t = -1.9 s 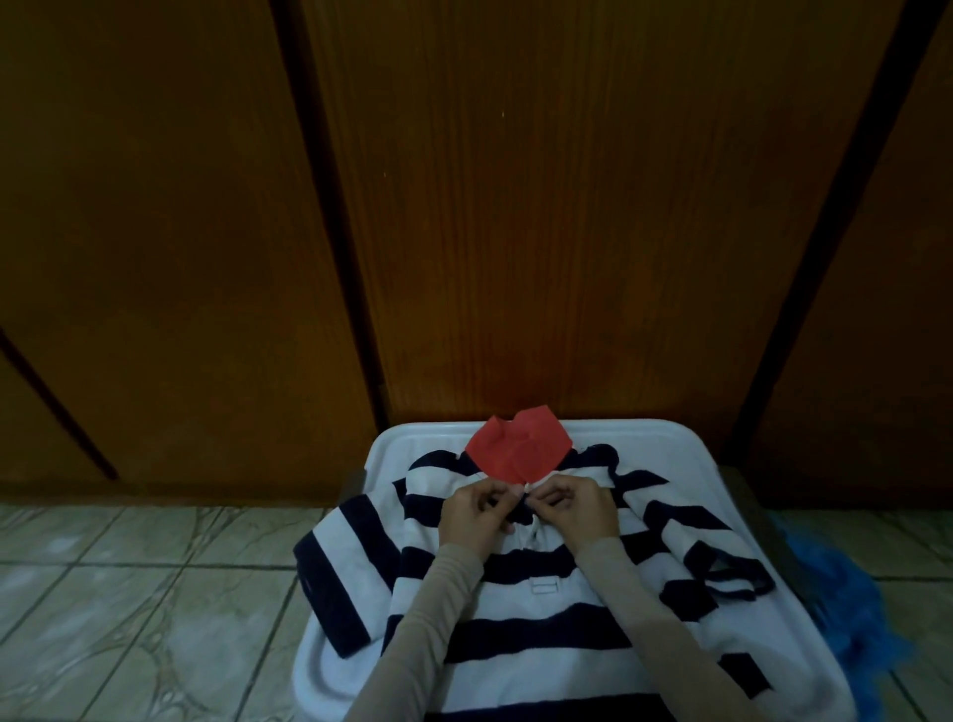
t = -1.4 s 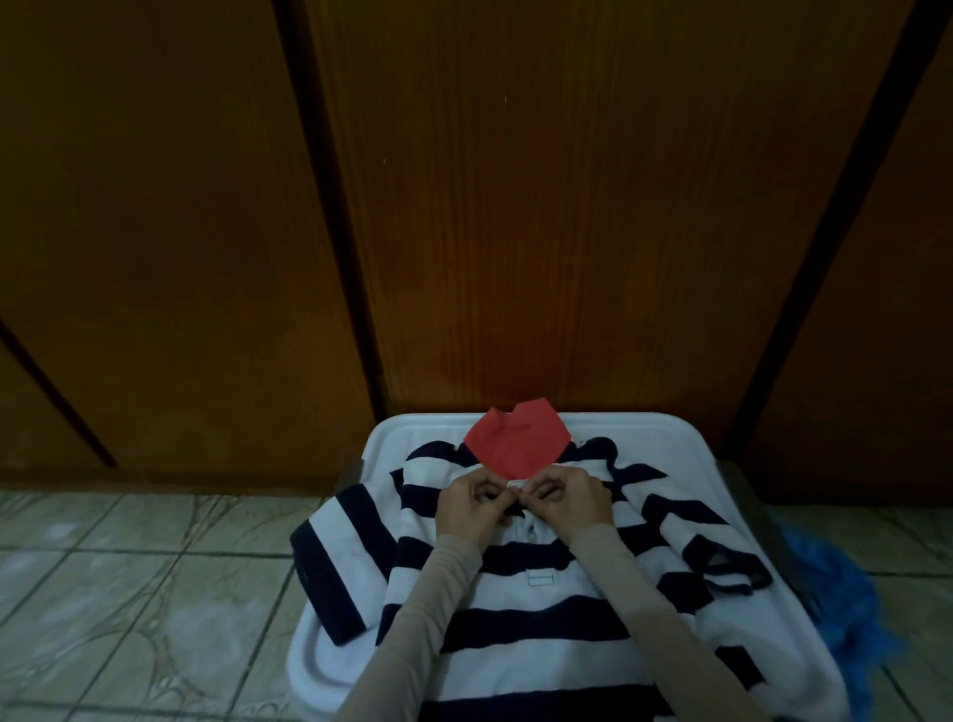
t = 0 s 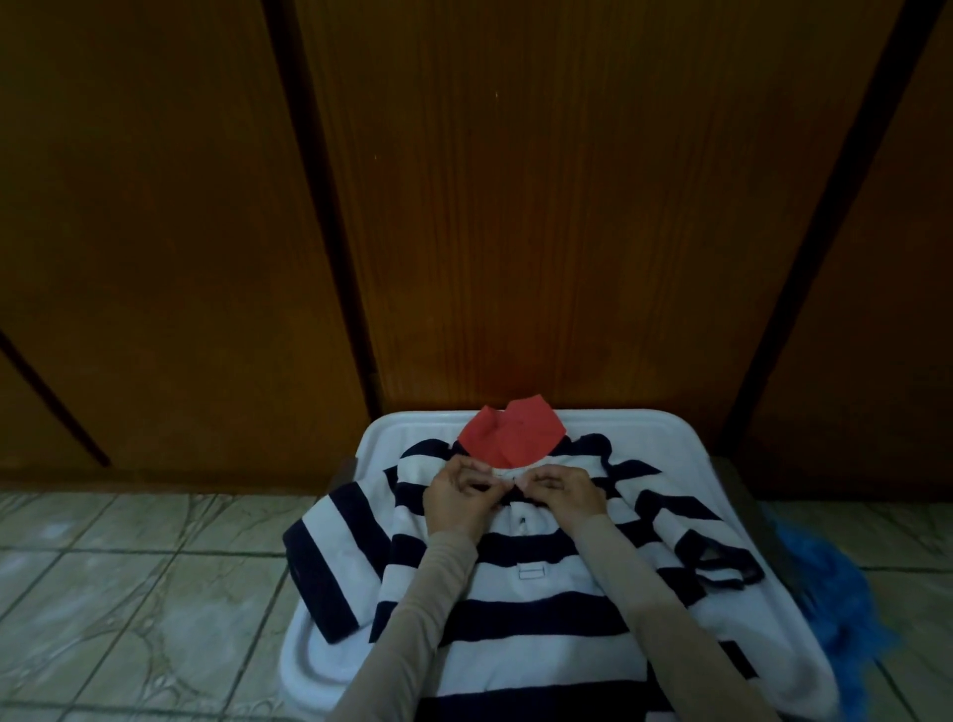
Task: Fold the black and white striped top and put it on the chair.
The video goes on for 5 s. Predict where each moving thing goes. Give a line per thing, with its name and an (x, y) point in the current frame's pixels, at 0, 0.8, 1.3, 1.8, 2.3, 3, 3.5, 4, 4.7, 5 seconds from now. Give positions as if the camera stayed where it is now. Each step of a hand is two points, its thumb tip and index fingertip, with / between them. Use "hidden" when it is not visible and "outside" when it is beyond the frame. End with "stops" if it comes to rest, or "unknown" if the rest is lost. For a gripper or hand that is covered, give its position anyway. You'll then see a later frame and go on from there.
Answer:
black and white striped polo shirt with red collar: (529, 625) (535, 631) (533, 635) (532, 637) (534, 632) (534, 633) (535, 639) stops
left hand: (507, 486)/(489, 476) (475, 505)/(495, 470) (502, 497)/(500, 466) (478, 487)/(471, 466) (453, 453)/(462, 458) (456, 454)/(469, 457) (460, 452)/(469, 453) (459, 451)/(466, 454) (492, 469)/(470, 456) (484, 468)/(481, 468)
right hand: (517, 486)/(519, 491) (536, 483)/(528, 430) (537, 469)/(554, 487) (551, 466)/(579, 451) (596, 441)/(592, 444) (563, 447)/(560, 462) (587, 431)/(584, 446) (602, 444)/(588, 449) (582, 454)/(597, 445) (606, 447)/(622, 446)

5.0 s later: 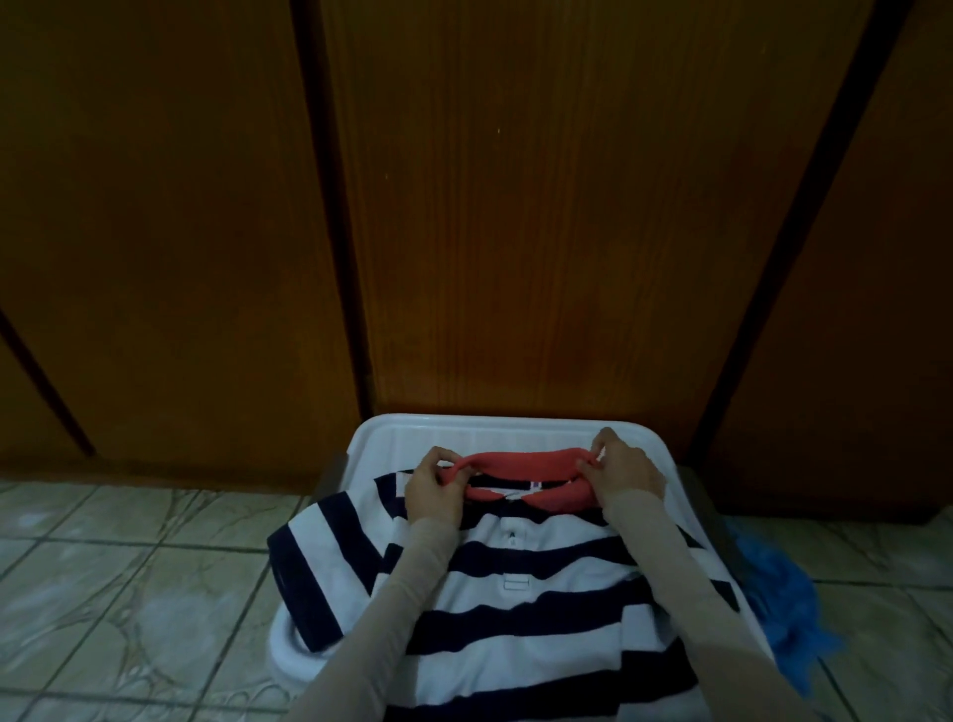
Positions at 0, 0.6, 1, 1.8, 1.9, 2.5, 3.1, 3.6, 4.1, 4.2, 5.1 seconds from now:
black and white striped polo shirt with red collar: (515, 628) (512, 624) (512, 626) (511, 603) (509, 603) (513, 601) (507, 602) (525, 599) (520, 605) (520, 607) (583, 504)
left hand: (469, 467)/(467, 466) (459, 437)/(458, 424) (498, 493)/(486, 454) (497, 461)/(486, 427) (496, 461)/(487, 426) (470, 476)/(471, 461) (371, 556)/(385, 530) (405, 559)/(413, 544) (343, 509)/(362, 510) (350, 498)/(369, 497) (566, 188)/(565, 204)
right hand: (582, 452)/(597, 452) (567, 428)/(595, 427) (531, 486)/(551, 438) (529, 504)/(536, 461) (529, 505)/(537, 460) (530, 502)/(533, 459) (512, 533)/(482, 492) (442, 588)/(446, 575) (436, 575)/(450, 571) (416, 566)/(437, 565) (578, 281)/(595, 266)

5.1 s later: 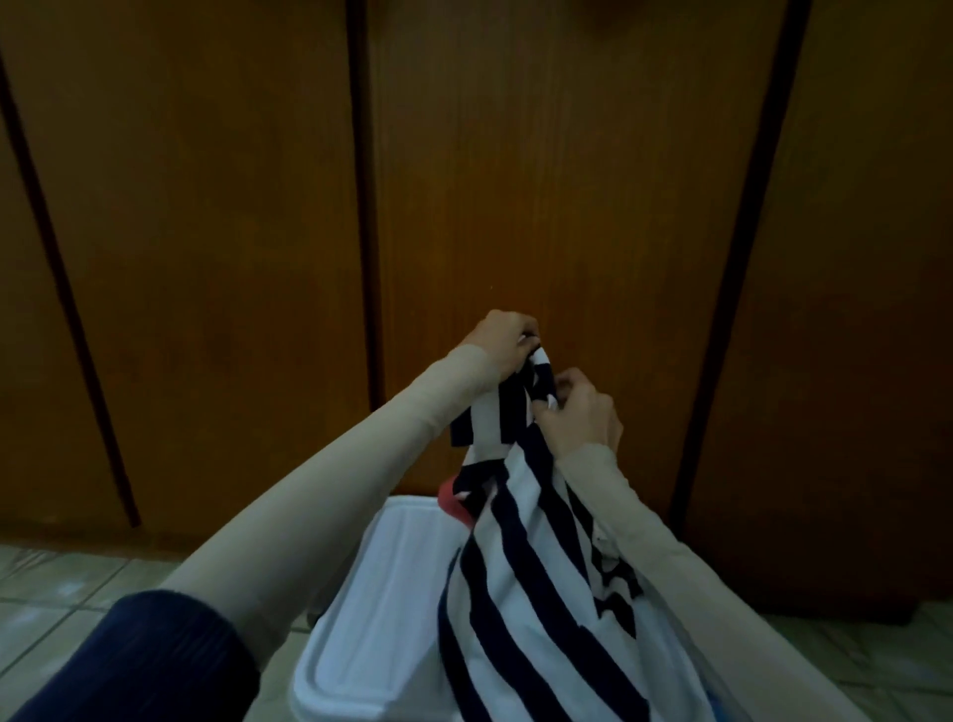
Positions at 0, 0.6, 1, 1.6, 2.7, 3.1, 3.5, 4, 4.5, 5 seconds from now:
black and white striped polo shirt with red collar: (543, 558) (541, 409) (523, 418) (494, 440) (569, 397) (564, 453) (544, 556) (523, 624) (523, 624) (541, 632)
left hand: (531, 332)/(532, 341) (517, 211)/(517, 220) (527, 213)/(526, 232) (510, 248)/(511, 268) (477, 258)/(478, 258) unknown
right hand: (540, 394)/(552, 383) (596, 319)/(564, 318) (535, 378)/(555, 325) (550, 420)/(557, 379) (745, 268)/(742, 288) (798, 259)/(801, 272) (678, 402)/(697, 411) (573, 542)/(580, 517) (574, 561)/(577, 532) (450, 582)/(438, 581)

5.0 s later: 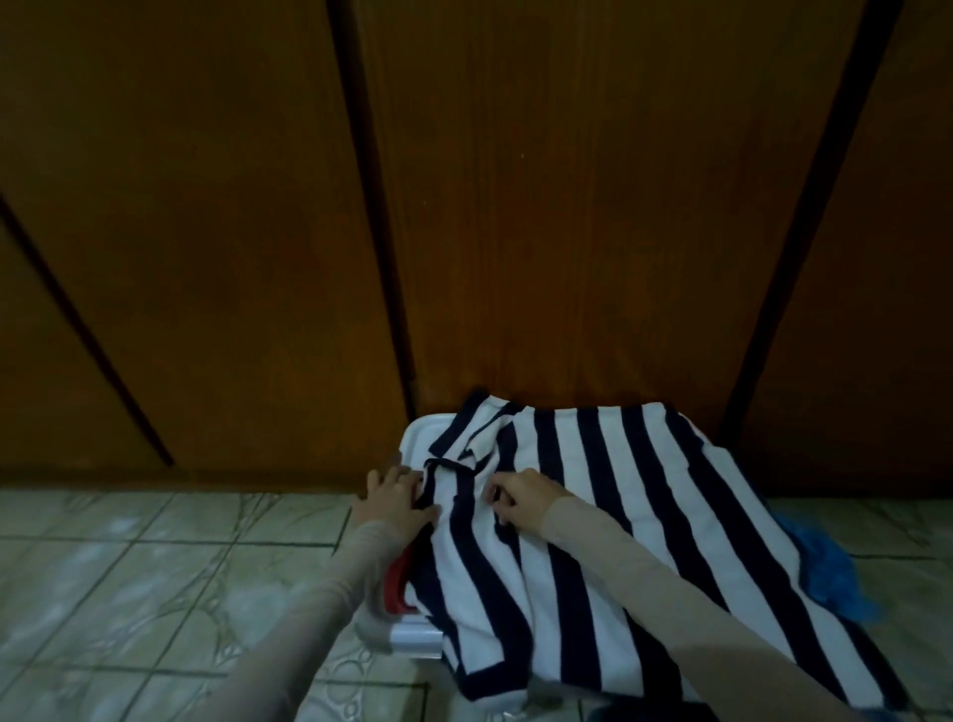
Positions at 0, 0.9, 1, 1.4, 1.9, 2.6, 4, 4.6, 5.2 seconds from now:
black and white striped polo shirt with red collar: (603, 543) (583, 537) (581, 537) (590, 540) (582, 542) (580, 520) (569, 538) (559, 542) (559, 542)
left hand: (438, 500)/(422, 470) (387, 508)/(363, 525) (393, 537)/(370, 564) (378, 528)/(372, 537) (400, 608)/(396, 612) (433, 590)/(435, 596) (416, 588)/(436, 538) (545, 549)/(528, 502) (509, 523)/(487, 487)
right hand: (502, 502)/(488, 501) (474, 518)/(470, 506) (464, 519)/(460, 509) (374, 578)/(435, 578) (435, 623)/(446, 600) (498, 590)/(495, 586) (559, 584)/(532, 549) (690, 576)/(688, 527) (642, 499)/(650, 504)

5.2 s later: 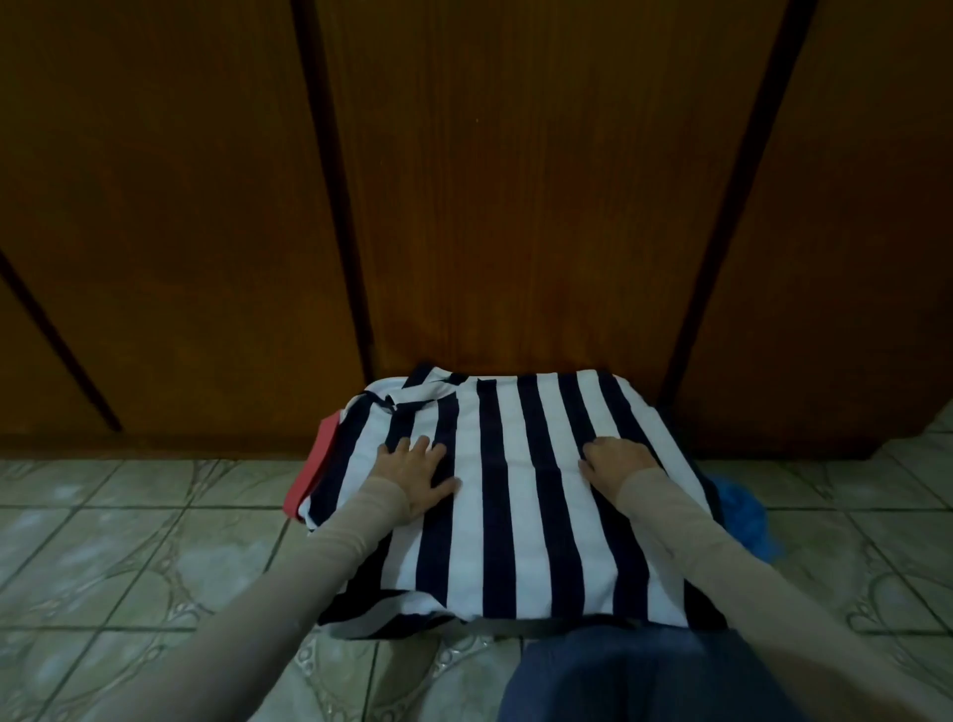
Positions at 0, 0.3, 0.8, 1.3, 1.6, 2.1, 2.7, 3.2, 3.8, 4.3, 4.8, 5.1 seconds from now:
black and white striped polo shirt with red collar: (506, 491) (506, 491) (508, 480) (508, 490) (508, 503) (508, 512) (502, 511) (519, 513) (512, 499) stops
left hand: (458, 474)/(440, 443) (450, 438)/(450, 415) (473, 406)/(490, 359) (465, 390)/(471, 369) (468, 409)/(484, 394) (463, 444)/(480, 411) (526, 451)/(526, 428) (380, 417)/(379, 411) (381, 443)/(396, 429) (379, 414)/(358, 384) (382, 435)/(371, 397) (379, 453)/(356, 398)
right hand: (581, 451)/(589, 457) (582, 442)/(573, 416) (566, 399)/(552, 359) (584, 394)/(592, 374) (642, 403)/(630, 388) (667, 439)/(651, 413) (590, 455)/(592, 422) (450, 463)/(458, 427) (451, 409)/(433, 420) (441, 457)/(431, 471) (468, 453)/(419, 428) (462, 444)/(441, 444)

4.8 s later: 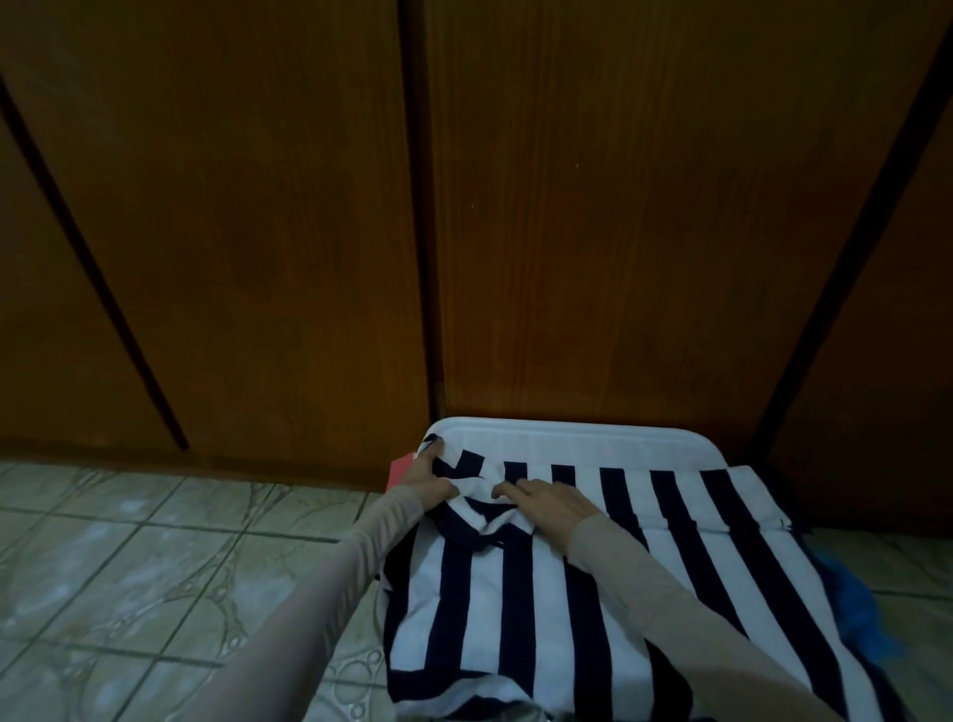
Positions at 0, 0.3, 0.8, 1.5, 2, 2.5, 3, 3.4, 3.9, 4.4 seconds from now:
black and white striped polo shirt with red collar: (599, 578) (597, 580) (599, 583) (602, 585) (603, 582) (596, 579) (596, 579) (591, 574) (583, 525) (582, 528)
left hand: (454, 485)/(441, 441) (452, 505)/(427, 441) (444, 489)/(439, 455) (489, 485)/(472, 484) (442, 487)/(435, 461) (516, 516)/(510, 475) (518, 519)/(517, 476) (533, 517)/(521, 474) (541, 481)/(522, 439) (586, 547)/(580, 497)
right hand: (544, 511)/(492, 480) (538, 501)/(514, 498) (540, 530)/(520, 516) (527, 488)/(544, 512) (531, 480)/(547, 469) (563, 500)/(578, 465) (658, 522)/(679, 484) (640, 523)/(654, 481) (631, 485)/(644, 449) (659, 529)/(648, 493)

